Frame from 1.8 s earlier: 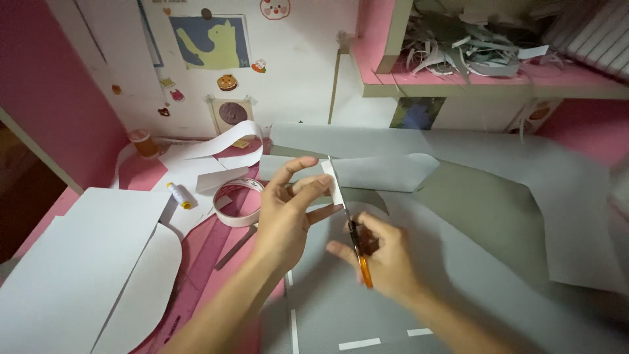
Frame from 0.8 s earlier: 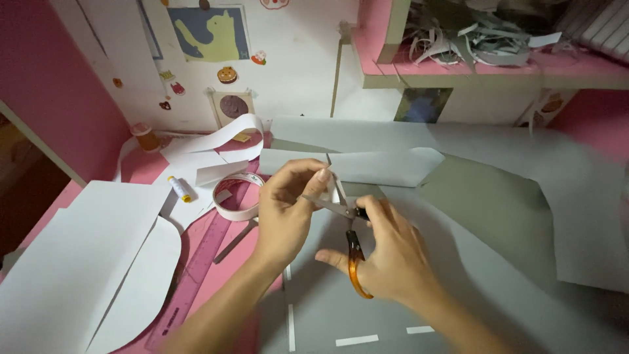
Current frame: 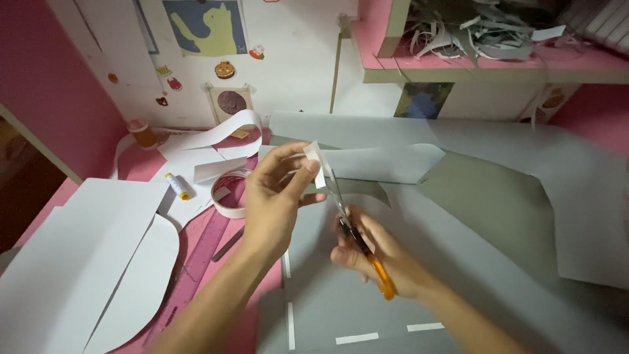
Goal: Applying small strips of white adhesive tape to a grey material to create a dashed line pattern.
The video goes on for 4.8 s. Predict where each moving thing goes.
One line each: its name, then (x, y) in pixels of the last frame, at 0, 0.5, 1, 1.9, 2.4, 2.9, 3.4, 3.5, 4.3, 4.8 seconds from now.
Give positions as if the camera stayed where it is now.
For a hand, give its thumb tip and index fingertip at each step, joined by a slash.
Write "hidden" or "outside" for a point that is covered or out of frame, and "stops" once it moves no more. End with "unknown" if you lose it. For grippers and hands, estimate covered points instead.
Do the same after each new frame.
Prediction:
orange-handled scissors: (350, 224) (361, 218) (362, 217) (378, 192) (369, 200) (414, 171) (444, 159) (447, 159) (454, 162) (453, 160)
white tape strip: (318, 164) (354, 189) (358, 193) (381, 180) (362, 194) (389, 235) (417, 238) (418, 240) (412, 234) (412, 234)
white tape strip: (313, 165) (345, 189) (348, 193) (320, 176) hidden hidden hidden hidden hidden hidden
left hand: (314, 163)/(310, 149) (347, 186)/(316, 133) (346, 190)/(319, 155) (322, 186)/(321, 149) (336, 196)/(342, 177) (369, 228)/(364, 220) (423, 241)/(399, 217) (415, 239)/(397, 223) (412, 231)/(398, 215) (413, 232)/(397, 208)
right hand: (331, 252)/(339, 238) (338, 235)/(343, 219) (335, 233)/(345, 221) (352, 215)/(377, 203) (370, 219)/(376, 187) (413, 192)/(433, 159) (423, 169)/(464, 148) stops

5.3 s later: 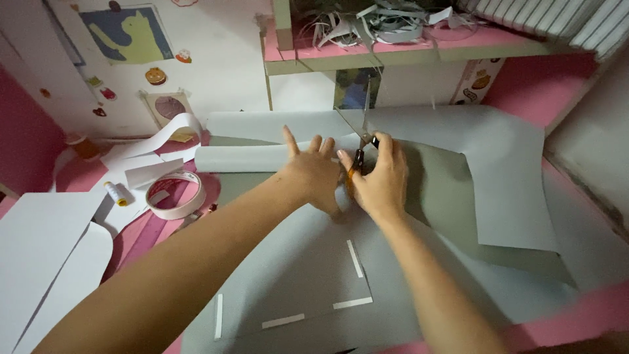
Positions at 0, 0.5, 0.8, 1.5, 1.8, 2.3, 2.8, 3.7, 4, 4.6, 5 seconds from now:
orange-handled scissors: (363, 146) (363, 145) (356, 172) (351, 176) (351, 173) (348, 177) (331, 168) (268, 223) (272, 221) (268, 220) (273, 209)
white tape strip: hidden (325, 153) hidden hidden hidden (239, 171) (198, 181) (218, 182) (219, 182) (213, 182) (213, 186)
left hand: (336, 203)/(335, 175) (322, 187)/(318, 178) (343, 208)/(320, 197) (319, 191)/(306, 165) (334, 200)/(310, 160) (238, 174)/(217, 146) (198, 180)/(199, 180) (214, 187)/(207, 156) (213, 192)/(159, 154) (205, 184)/(212, 180) (208, 183)/(207, 179)
right hand: (342, 153)/(374, 136) (341, 159)/(368, 143) (341, 207)/(356, 172) (345, 225)/(357, 174) (343, 225)/(356, 170) (337, 222)/(356, 174) (299, 193)/(331, 162) (251, 259)/(268, 207) (252, 244)/(261, 219) (248, 244)/(254, 225) (255, 235)/(259, 220)

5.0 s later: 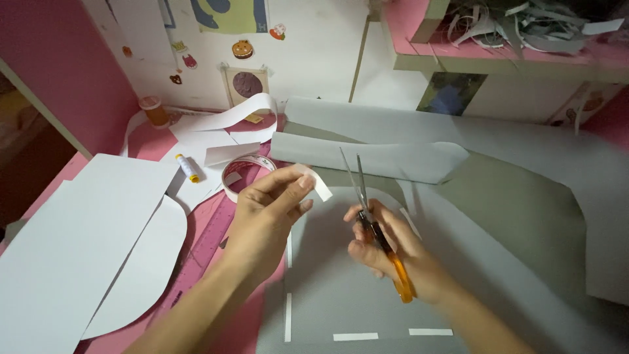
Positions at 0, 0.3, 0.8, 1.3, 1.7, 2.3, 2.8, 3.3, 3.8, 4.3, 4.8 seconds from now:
orange-handled scissors: (369, 218) (357, 229) (347, 233) (345, 235) (346, 235) (350, 234) (372, 212) (422, 182) (433, 180) stops
white tape strip: (318, 183) (307, 175) (325, 186) (324, 185) (322, 185) (327, 180) (342, 181) (373, 191) (379, 187) (379, 195) (377, 196)
white tape strip: (314, 185) (302, 177) (319, 187) (318, 188) (316, 187) (320, 183) hidden hidden hidden hidden hidden
left hand: (310, 181)/(309, 176) (303, 181)/(302, 170) (320, 191)/(288, 145) (318, 191)/(290, 147) (315, 190)/(291, 148) (317, 192)/(293, 155) (317, 167)/(321, 135) (365, 187)/(360, 181) (381, 180)/(361, 168) (374, 194)/(357, 176) (377, 202)/(353, 174)
right hand: (348, 245)/(348, 226) (338, 264)/(340, 234) (327, 272)/(339, 249) (324, 266)/(348, 258) (322, 265)/(353, 262) (321, 269)/(366, 260) (357, 245)/(378, 201) (416, 202)/(439, 173) (402, 206)/(441, 167) (400, 224)/(443, 171) (401, 224)/(445, 171)

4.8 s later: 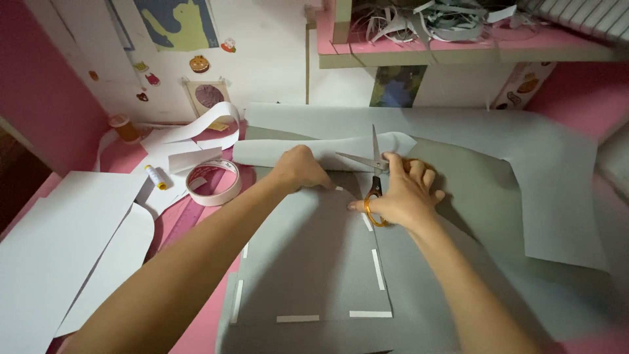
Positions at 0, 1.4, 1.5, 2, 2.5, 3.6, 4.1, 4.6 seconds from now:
orange-handled scissors: (377, 168) (368, 163) stops
left hand: (333, 192)/(312, 169) (336, 190)/(289, 163) (333, 196)/(291, 166) (264, 199)/(282, 169) (257, 203)/(270, 181) (254, 209)/(268, 179) (264, 203)/(273, 183) (283, 187)/(286, 175)
right hand: (348, 208)/(387, 157) (344, 187)/(381, 151) (346, 187)/(381, 150) (335, 187)/(380, 151) (331, 187)/(377, 154) (333, 184)/(377, 151) (332, 185)/(378, 153) (338, 184)/(379, 152)

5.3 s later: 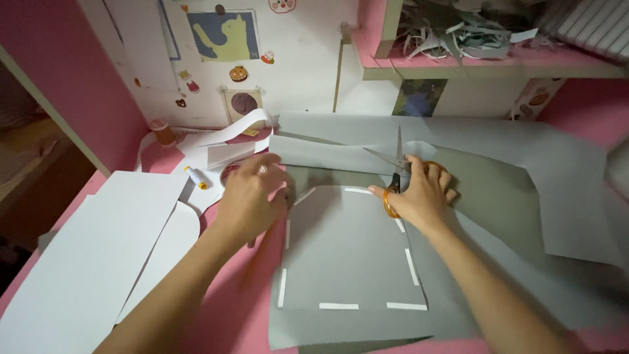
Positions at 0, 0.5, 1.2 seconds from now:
orange-handled scissors: (399, 168) (419, 163) (440, 194)
left hand: (282, 190)/(287, 185) (290, 210)/(295, 200) (274, 212)/(266, 210)
right hand: (370, 189)/(409, 158) (406, 189)/(431, 155) (439, 217)/(445, 188)

